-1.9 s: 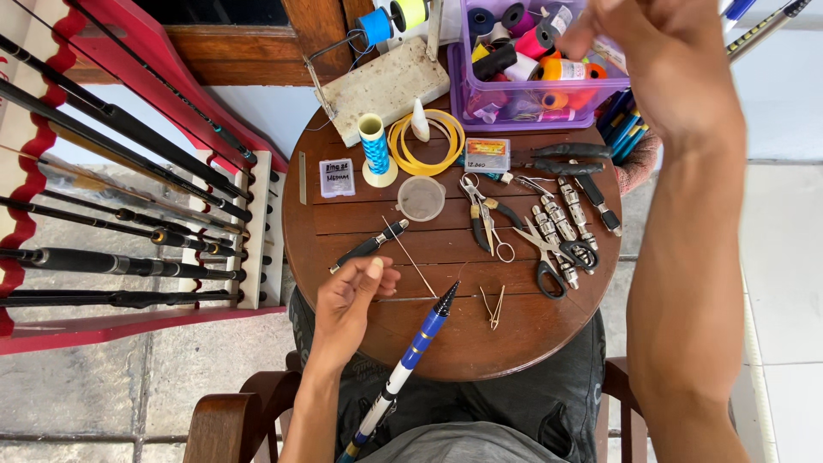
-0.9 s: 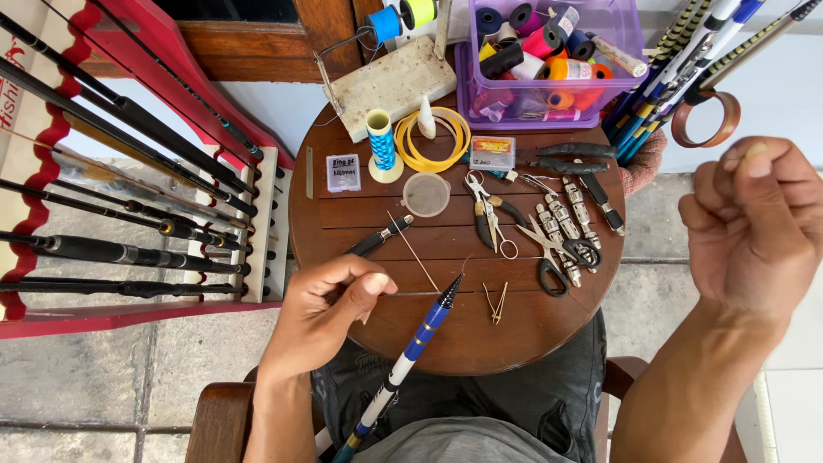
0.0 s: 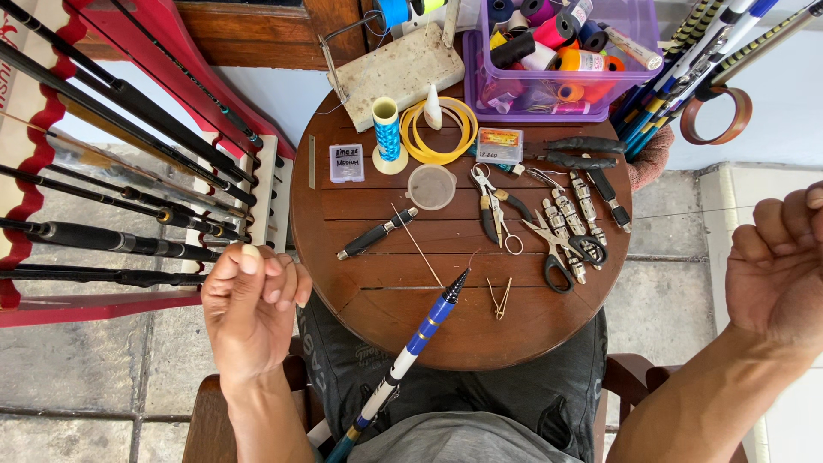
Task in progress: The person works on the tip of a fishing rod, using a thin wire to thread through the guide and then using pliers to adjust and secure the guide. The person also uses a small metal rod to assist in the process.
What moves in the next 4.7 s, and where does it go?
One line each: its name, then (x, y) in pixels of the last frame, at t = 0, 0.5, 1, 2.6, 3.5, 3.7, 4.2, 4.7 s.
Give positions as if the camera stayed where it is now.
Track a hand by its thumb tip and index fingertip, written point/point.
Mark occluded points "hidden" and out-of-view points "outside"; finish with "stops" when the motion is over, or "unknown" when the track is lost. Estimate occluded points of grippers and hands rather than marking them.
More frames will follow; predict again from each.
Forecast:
thin dark thread: (514, 231) (529, 246) hidden hidden hidden hidden hidden hidden
left hand: (255, 259)/(272, 277) (227, 245)/(245, 269) (138, 270)/(157, 284) (322, 315)/(313, 268) (150, 351)/(177, 303) (192, 318)/(196, 289) (436, 438)/(428, 393) (500, 336)/(507, 342)

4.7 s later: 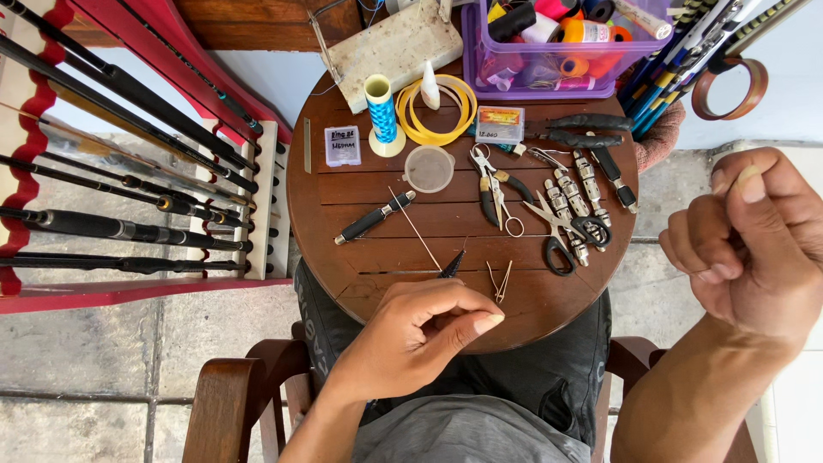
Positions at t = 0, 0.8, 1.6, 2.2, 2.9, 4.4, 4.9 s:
black-handled scissors: (558, 228) (558, 228) (556, 229) (526, 372) (519, 356) (569, 230) (569, 230)
thin dark thread: hidden hidden (497, 279) (470, 281) (464, 292) hidden (490, 302)
left hand: (489, 319)/(497, 325) (472, 345)/(484, 360) (480, 323)/(501, 336) (445, 324)/(464, 334) (451, 316)/(466, 333) (443, 293)/(444, 304) (484, 308)/(493, 319)
right hand: (744, 186)/(714, 194) (580, 187)/(572, 177) (569, 259)/(578, 216) (553, 398)/(499, 354) (529, 388)/(494, 346) (543, 256)/(543, 233) (497, 307)/(500, 301)

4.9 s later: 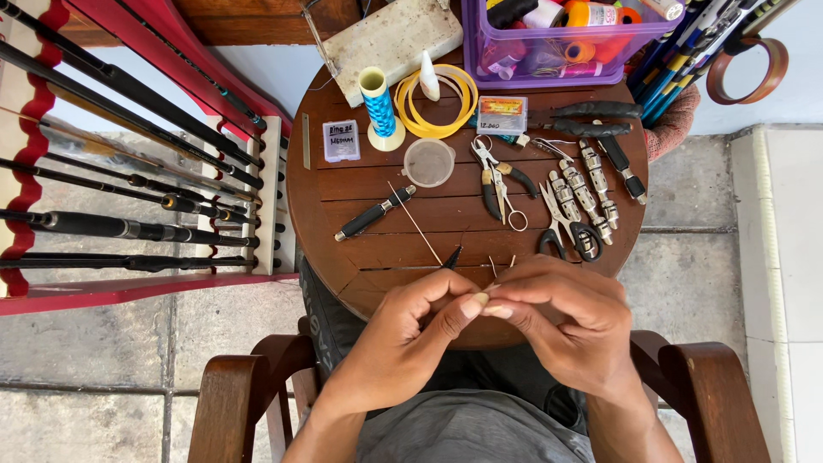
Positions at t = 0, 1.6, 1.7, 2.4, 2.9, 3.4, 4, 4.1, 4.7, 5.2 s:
thin dark thread: (486, 297) hidden hidden (504, 328) (514, 296) (492, 313) (485, 308) (484, 307) (477, 303) (541, 279)
left hand: (479, 303)/(489, 315) (131, 290)/(112, 289) (109, 308)/(102, 290) (491, 339)/(490, 348) (481, 308)/(484, 318) (482, 317)/(486, 327) (472, 310)/(478, 314) (475, 312)/(480, 315) (469, 307)/(476, 310) (447, 310)/(450, 318)

